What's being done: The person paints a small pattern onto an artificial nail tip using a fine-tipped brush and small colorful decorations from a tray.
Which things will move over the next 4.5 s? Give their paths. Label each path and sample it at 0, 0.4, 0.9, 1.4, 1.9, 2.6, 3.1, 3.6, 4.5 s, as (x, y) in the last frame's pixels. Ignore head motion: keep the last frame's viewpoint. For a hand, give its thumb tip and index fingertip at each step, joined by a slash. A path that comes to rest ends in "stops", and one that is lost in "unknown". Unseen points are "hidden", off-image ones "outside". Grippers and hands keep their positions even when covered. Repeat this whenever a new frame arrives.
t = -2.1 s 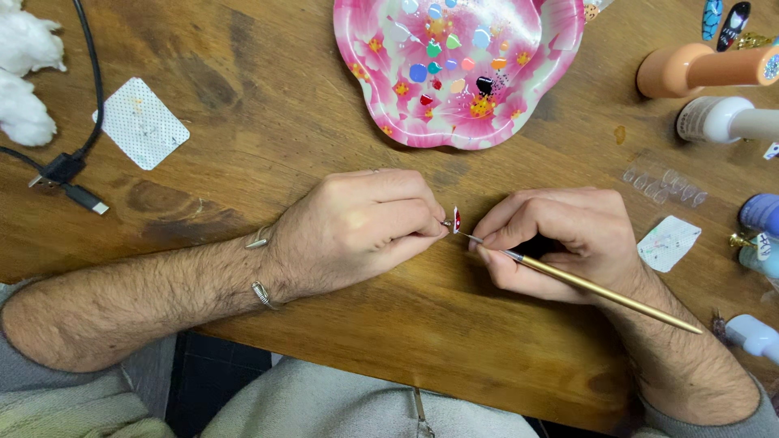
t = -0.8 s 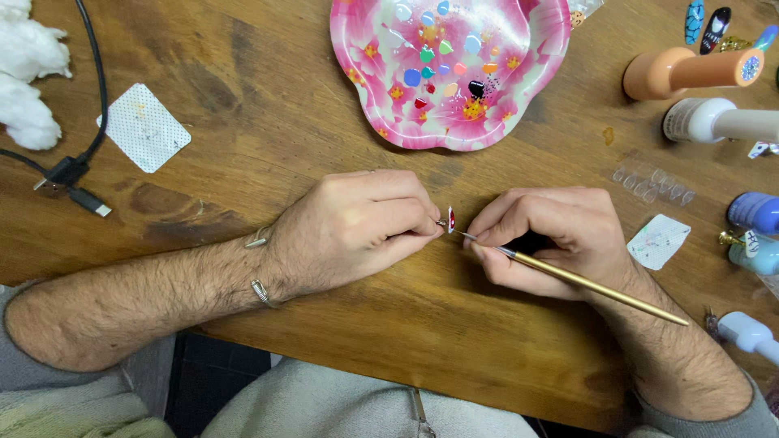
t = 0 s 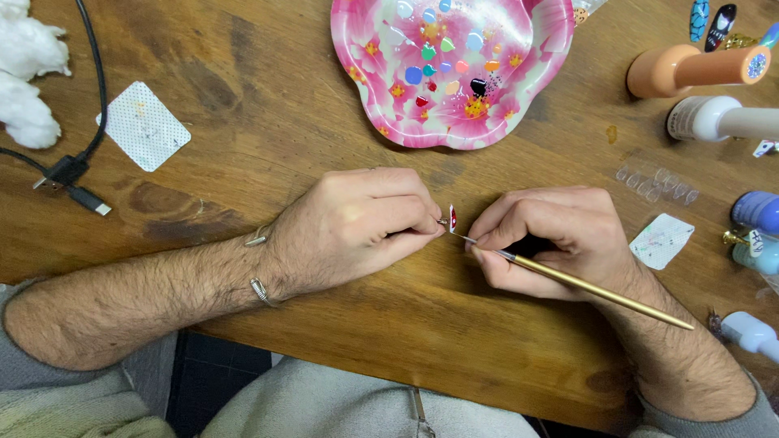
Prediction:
red and white artificial nail tip on a small holder: (453, 219) (453, 218) (451, 219) (452, 219) (452, 220) (451, 220) (452, 221) (450, 223) (451, 242)
gold fine-tipped nail brush: (576, 281) (576, 281) (576, 281) (575, 281) (576, 280) (575, 279) (581, 279) (631, 252) (616, 255)
left hand: (440, 229)/(427, 234) (442, 228)/(429, 234) (441, 228)/(428, 233) (440, 228)/(429, 233) (441, 229)/(431, 235) (439, 228)/(429, 234) (439, 229)/(429, 235) (440, 221)/(448, 220) (445, 230)/(458, 239)
right hand: (469, 256)/(493, 256) (469, 255)/(496, 257) (468, 254)/(495, 256) (469, 254)/(494, 256) (469, 254)/(496, 256) (471, 255)/(495, 256) (475, 257)/(498, 259) (523, 244)/(550, 247) (508, 245)/(524, 241)

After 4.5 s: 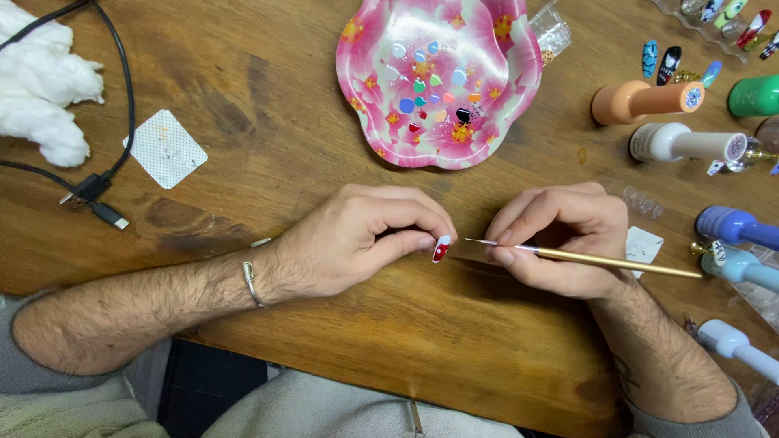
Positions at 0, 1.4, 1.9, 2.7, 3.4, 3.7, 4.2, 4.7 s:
red and white artificial nail tip on a small holder: (441, 249) (444, 254) (445, 254) (445, 256) (441, 242) (434, 223) (414, 230) (417, 233)
gold fine-tipped nail brush: (584, 258) (572, 265) (573, 265) (583, 258) (603, 250) (596, 248) (588, 257) (592, 262)
left hand: (435, 238)/(447, 246) (437, 245)/(447, 248) (437, 244)/(447, 250) (437, 246)/(449, 250) (437, 235)/(443, 236) (423, 224)/(438, 216) (419, 221)/(434, 220) (428, 230)/(442, 227)
right hand: (492, 252)/(506, 248) (480, 261)/(485, 258) (480, 263)/(486, 258) (490, 246)/(499, 247) (508, 216)/(530, 219) (506, 218)/(518, 211) (511, 231)/(507, 220) (511, 240)/(506, 230)

